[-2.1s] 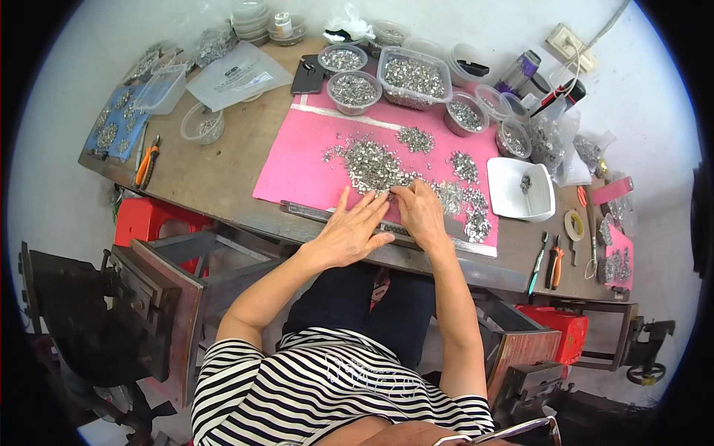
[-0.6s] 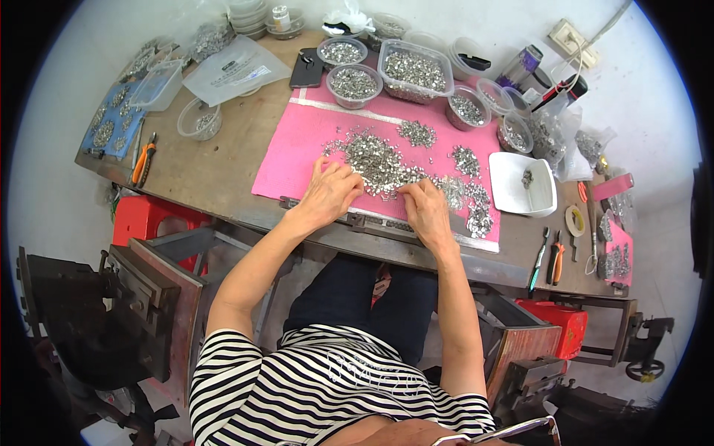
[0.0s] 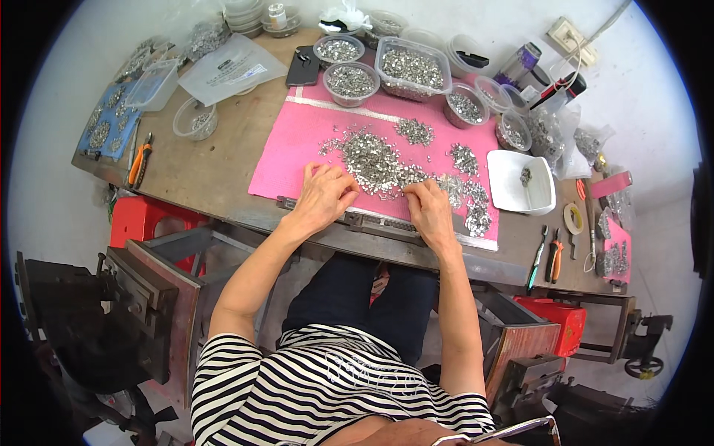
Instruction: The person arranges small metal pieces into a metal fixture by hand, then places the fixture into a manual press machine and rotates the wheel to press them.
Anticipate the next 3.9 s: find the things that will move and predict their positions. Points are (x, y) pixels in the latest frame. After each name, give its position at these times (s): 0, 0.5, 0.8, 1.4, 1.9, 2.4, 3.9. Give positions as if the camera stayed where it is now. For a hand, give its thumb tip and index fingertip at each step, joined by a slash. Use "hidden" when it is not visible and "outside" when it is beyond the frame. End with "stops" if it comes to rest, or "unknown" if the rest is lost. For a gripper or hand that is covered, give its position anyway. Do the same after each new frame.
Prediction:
left hand: (353, 195)/(353, 192) (354, 194)/(353, 189) (352, 196)/(350, 193) (350, 197)/(348, 195) (352, 197)/(349, 196) (386, 222)/(386, 219) (352, 190)/(351, 185)
right hand: (409, 194)/(407, 190) (400, 193)/(398, 189) (413, 202)/(413, 199) (400, 233)/(401, 227) (397, 188)/(399, 186) (409, 201)/(413, 199) (390, 190)/(391, 188)

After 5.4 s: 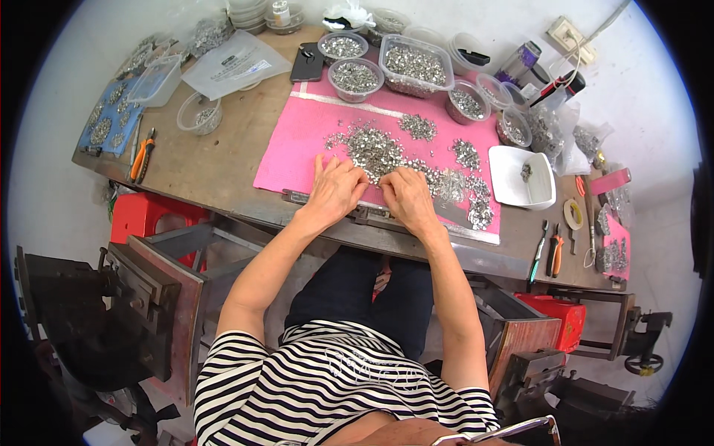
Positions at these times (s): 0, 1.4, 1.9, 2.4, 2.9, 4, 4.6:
left hand: (362, 185)/(360, 182) (363, 187)/(360, 184) (368, 189)/(367, 188) (403, 221)/(405, 217) (411, 224)/(410, 206) (405, 210)/(407, 180) unknown
right hand: (385, 186)/(385, 182) (384, 201)/(382, 198) (414, 204)/(415, 201) (420, 225)/(422, 220) (432, 224)/(435, 218) (414, 198)/(417, 183) (656, 327)/(687, 232)

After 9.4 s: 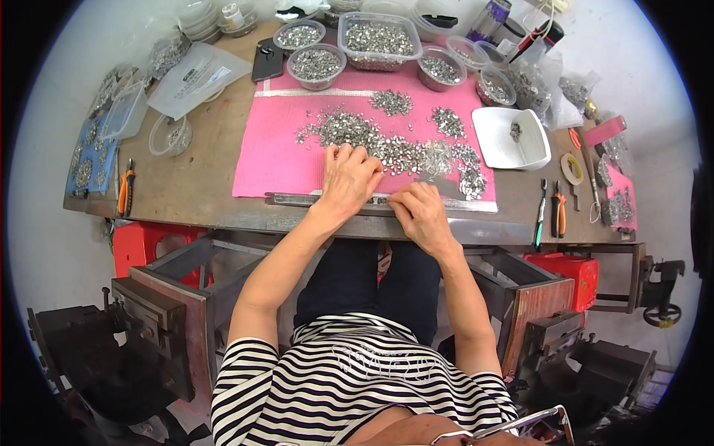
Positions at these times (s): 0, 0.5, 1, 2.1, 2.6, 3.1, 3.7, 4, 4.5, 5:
left hand: (381, 174)/(377, 169) (379, 173)/(376, 168) (380, 173)/(381, 170) (378, 200)/(376, 193) (384, 195)/(380, 184) (387, 199)/(391, 181) (391, 183)/(389, 178) (391, 175)/(388, 172) (398, 189)/(396, 185) (396, 188)/(395, 184)
right hand: (394, 201)/(395, 196) (392, 175)/(393, 172) (395, 202)/(397, 199) (403, 175)/(406, 174) (401, 199)/(402, 197) (417, 183)/(411, 177) (405, 183)/(408, 179) (403, 203)/(406, 199) (410, 170)/(413, 167) (410, 171)/(412, 169)

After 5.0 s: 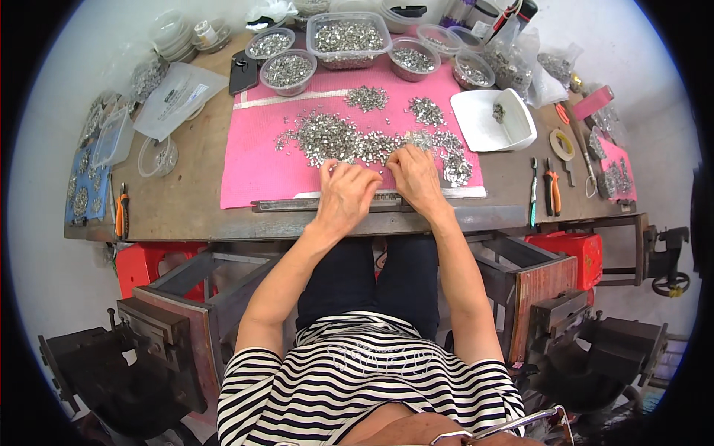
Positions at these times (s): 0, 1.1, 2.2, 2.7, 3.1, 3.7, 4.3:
dark slotted metal fixture: (382, 203) (380, 204) (373, 205) (396, 205) (384, 204) (379, 203) (378, 204)
flat steel bar: (288, 205) (288, 205) (313, 223) (381, 200) stops
left hand: (379, 183)/(377, 179) (392, 197)/(390, 192) (321, 232)/(322, 205) (377, 213)/(382, 192) (377, 213)/(381, 195) stops
right hand: (392, 164)/(394, 163) (412, 183)/(408, 178) (402, 185)/(410, 178) (417, 207)/(416, 203) (428, 154)/(428, 152) (423, 124)/(427, 123) (425, 166)/(429, 167)

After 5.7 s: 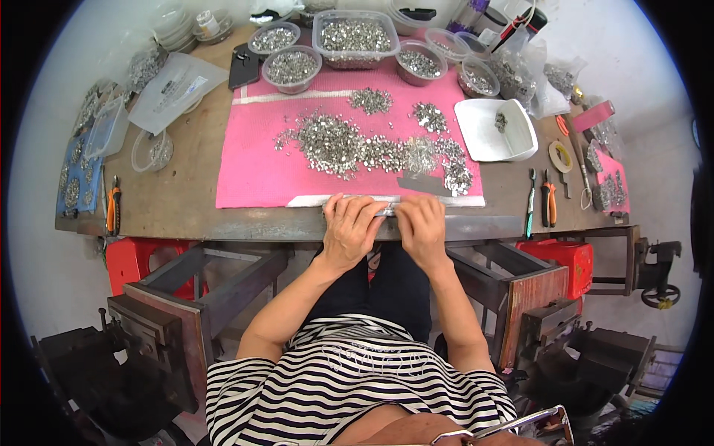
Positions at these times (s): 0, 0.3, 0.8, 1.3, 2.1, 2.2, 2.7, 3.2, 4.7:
flat steel bar: (382, 205) (382, 208) (382, 210) (376, 209) (378, 208) (378, 208) (378, 208) (382, 207) (366, 206)
left hand: (379, 220)/(382, 204) (378, 222)/(380, 207) (379, 222)/(382, 208) (379, 220)/(377, 195) (379, 219)/(378, 195) (379, 219)/(378, 195) (378, 220)/(379, 196) (378, 221)/(385, 204) (307, 167)/(308, 145)
right hand: (399, 215)/(401, 208) (404, 197)/(406, 193) (378, 117)/(390, 118) (400, 190)/(401, 188) (394, 211)/(397, 207) (394, 211)/(397, 206) (393, 219)/(395, 212) (409, 177)/(411, 173) (408, 206)/(409, 202)

